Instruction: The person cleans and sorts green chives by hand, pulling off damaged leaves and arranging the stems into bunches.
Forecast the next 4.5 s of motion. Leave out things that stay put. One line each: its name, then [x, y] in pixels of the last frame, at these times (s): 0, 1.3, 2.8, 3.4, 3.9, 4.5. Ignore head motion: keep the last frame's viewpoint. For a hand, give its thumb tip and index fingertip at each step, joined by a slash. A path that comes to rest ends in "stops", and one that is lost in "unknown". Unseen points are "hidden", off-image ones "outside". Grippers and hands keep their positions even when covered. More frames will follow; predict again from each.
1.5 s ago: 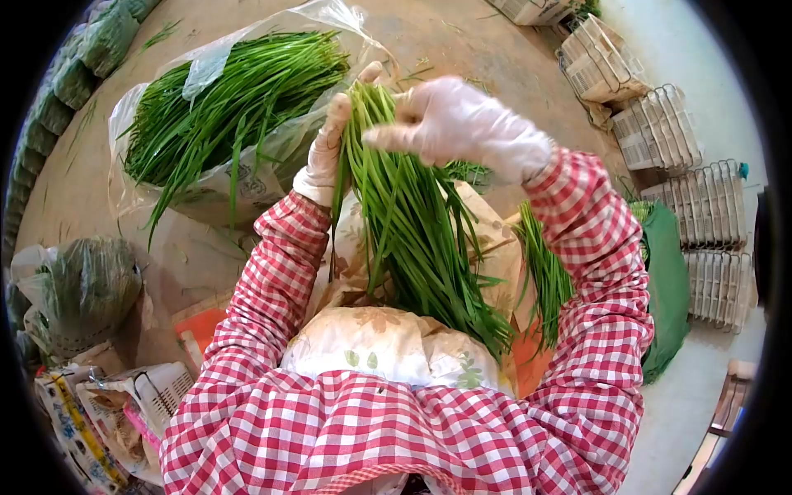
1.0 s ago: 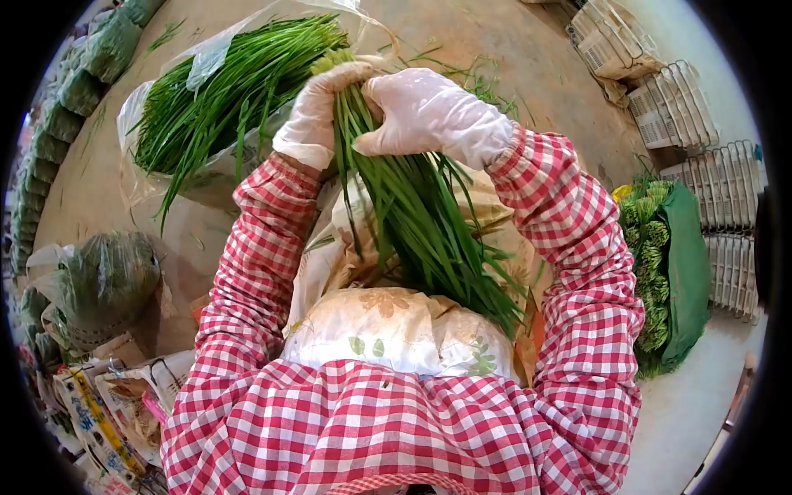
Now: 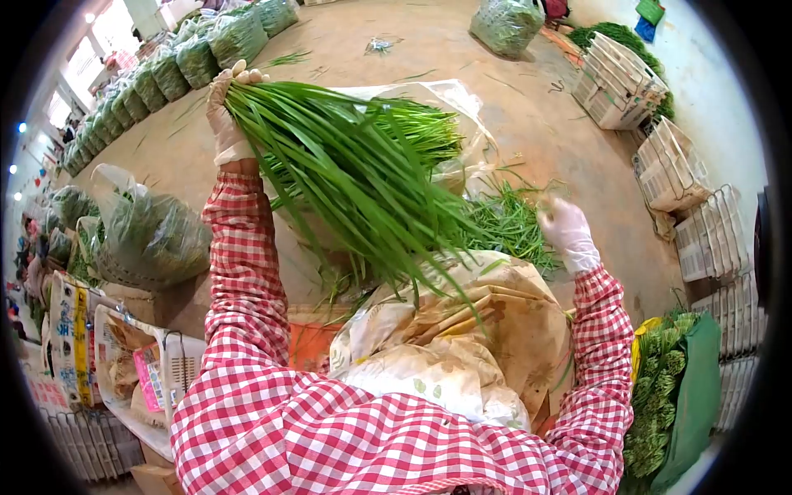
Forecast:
bunch of green chives: [346, 173] [415, 169] [411, 170] [667, 164] [722, 293] [651, 391]
left hand: [223, 74]/[239, 64] [484, 268]/[484, 265] [485, 267]/[482, 266] [736, 177]/[732, 166] unknown
right hand: [542, 211]/[543, 203] [541, 260]/[547, 249] [490, 157]/[477, 163] [557, 177]/[661, 104] [675, 292]/[734, 275] [643, 383]/[663, 352]

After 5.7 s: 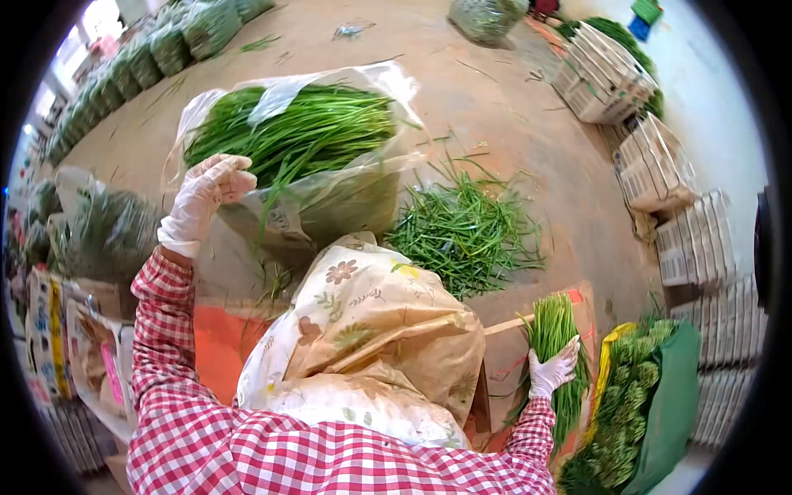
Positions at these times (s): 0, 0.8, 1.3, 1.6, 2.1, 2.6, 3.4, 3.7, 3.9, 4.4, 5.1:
bunch of green chives: hidden hidden [299, 140] [285, 111] [274, 88] [248, 47] [288, 166] [237, 157] [226, 157] [269, 249] [275, 256]
left hand: [230, 158]/[247, 161] [322, 158]/[339, 93] [322, 154]/[319, 126] [286, 124]/[295, 104] [264, 91]/[286, 76] [214, 34]/[248, 16] [260, 171]/[318, 153] [219, 172]/[270, 149] [200, 189]/[242, 168] [230, 300]/[258, 287] [241, 298]/[276, 295]
right hand: [531, 354]/[577, 338] [542, 332]/[585, 308] [458, 219]/[482, 176] [380, 175]/[395, 139] [263, 132]/[285, 95] [254, 135]/[312, 56] [328, 226]/[335, 165] [294, 290]/[298, 237] [398, 209]/[405, 184] [305, 269]/[336, 214] [431, 193]/[428, 194]

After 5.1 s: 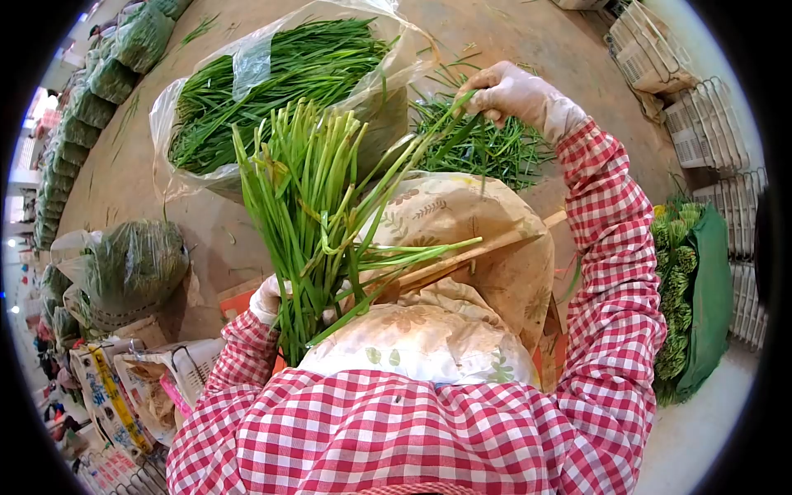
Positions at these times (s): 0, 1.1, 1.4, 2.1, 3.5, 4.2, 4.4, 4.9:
bunch of green chives: [309, 223] [286, 236] [282, 239] [267, 237] [267, 233] [297, 226] [292, 224] [284, 222]
small handful of damaged chive stalks: hidden hidden [370, 214] [483, 98] [474, 26] [453, 50] outside [358, 187]
left hand: [289, 285]/[326, 265] [265, 290]/[298, 260] [262, 293]/[296, 256] [256, 275]/[295, 244] [282, 255]/[318, 231] [286, 272]/[316, 250] [286, 272]/[316, 251] [295, 294]/[315, 263]
right hand: [469, 101]/[463, 102] [443, 142]/[444, 91] [435, 141]/[416, 116] [580, 62]/[581, 42] outside outside outside [339, 202]/[321, 169]

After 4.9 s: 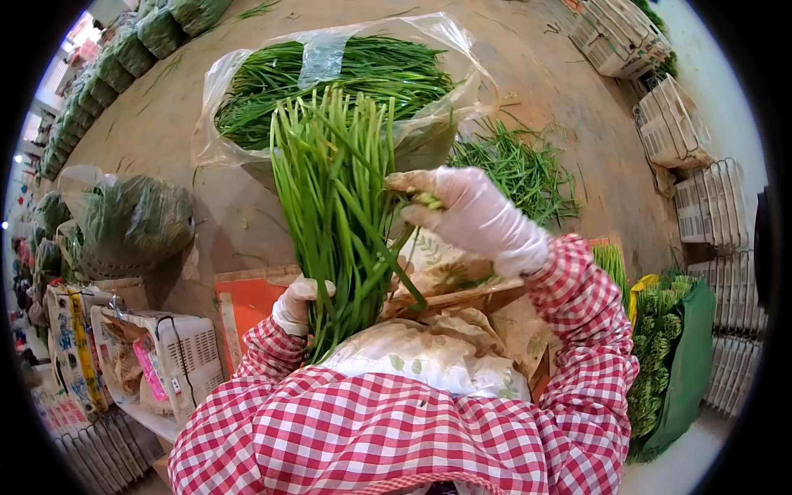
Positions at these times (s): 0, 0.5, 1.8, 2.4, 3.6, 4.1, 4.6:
bunch of green chives: [337, 217] [367, 222] [379, 226] [391, 236] [393, 244] [401, 241] [395, 247]
small handful of damaged chive stalks: [429, 202] [536, 161] [479, 138] hidden [439, 178] [542, 143] [438, 169]
left hand: [333, 288]/[355, 263] [344, 292]/[364, 263] [355, 281]/[371, 261] [366, 290]/[371, 260] [367, 286]/[379, 263] [356, 271]/[378, 266] [361, 269]/[378, 261]
right hand: [410, 211]/[399, 176] [494, 133]/[490, 121] [468, 129]/[461, 121] [431, 174]/[420, 136] [426, 191]/[417, 162] [480, 99]/[484, 102] [412, 193]/[419, 179]

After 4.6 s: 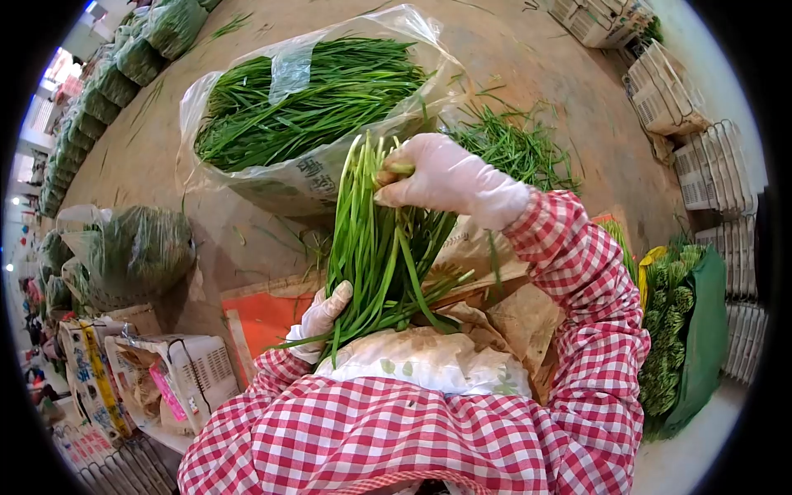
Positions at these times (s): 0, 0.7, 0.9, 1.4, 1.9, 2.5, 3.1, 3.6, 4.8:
bunch of green chives: [377, 254] [384, 245] [380, 247] [368, 248] [355, 245] [377, 247] [335, 237] [366, 240] [385, 235]
small handful of damaged chive stalks: [406, 171] [533, 109] [525, 172] [496, 124] [435, 215] [490, 131] [443, 216] [496, 153] [557, 85]
left hand: [344, 281]/[363, 270] [330, 300]/[352, 269] [327, 304]/[348, 270] [329, 306]/[346, 265] [321, 299]/[340, 262] [323, 300]/[343, 264] [308, 284]/[331, 248] [326, 295]/[361, 266] [346, 288]/[381, 272]
right hand: [381, 201]/[389, 183] [480, 104]/[490, 88] [435, 173]/[449, 151] [459, 126]/[459, 103] [390, 202]/[396, 133] [458, 123]/[463, 116] [374, 216]/[391, 160] [436, 135]/[439, 126] [462, 51]/[451, 38]

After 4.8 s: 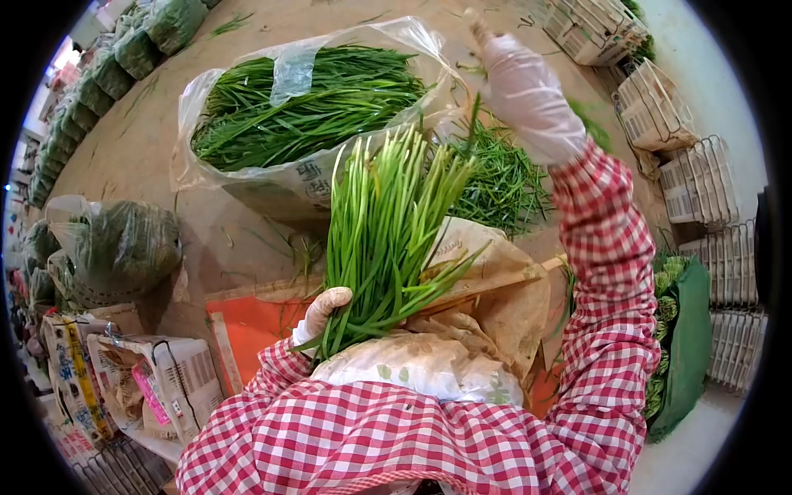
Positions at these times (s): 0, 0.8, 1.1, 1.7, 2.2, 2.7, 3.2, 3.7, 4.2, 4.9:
bunch of green chives: [384, 241] [370, 257] [376, 255] [341, 247] [349, 245] [372, 236] [334, 242] [328, 238] [339, 248] [350, 251]
small handful of damaged chive stalks: [557, 105] [478, 164] [558, 157] [527, 232] [524, 232] [538, 188] [549, 252] [484, 293] [486, 284] [501, 191]
left hand: [344, 293]/[377, 278] [316, 256]/[364, 242] [286, 269]/[336, 245] [269, 278]/[319, 248] [272, 285]/[325, 258] [279, 284]/[334, 261] [267, 282]/[327, 256] [253, 272]/[323, 235] [267, 275]/[351, 239] [267, 277]/[352, 241]
right hand: [471, 67]/[461, 54] [404, 161]/[407, 155] [509, 70]/[496, 71] [467, 202]/[461, 165] [480, 174]/[472, 165] [497, 123]/[491, 118] [494, 193]/[489, 182] [401, 243]/[403, 246] [403, 238]/[385, 215] [475, 172]/[458, 160]

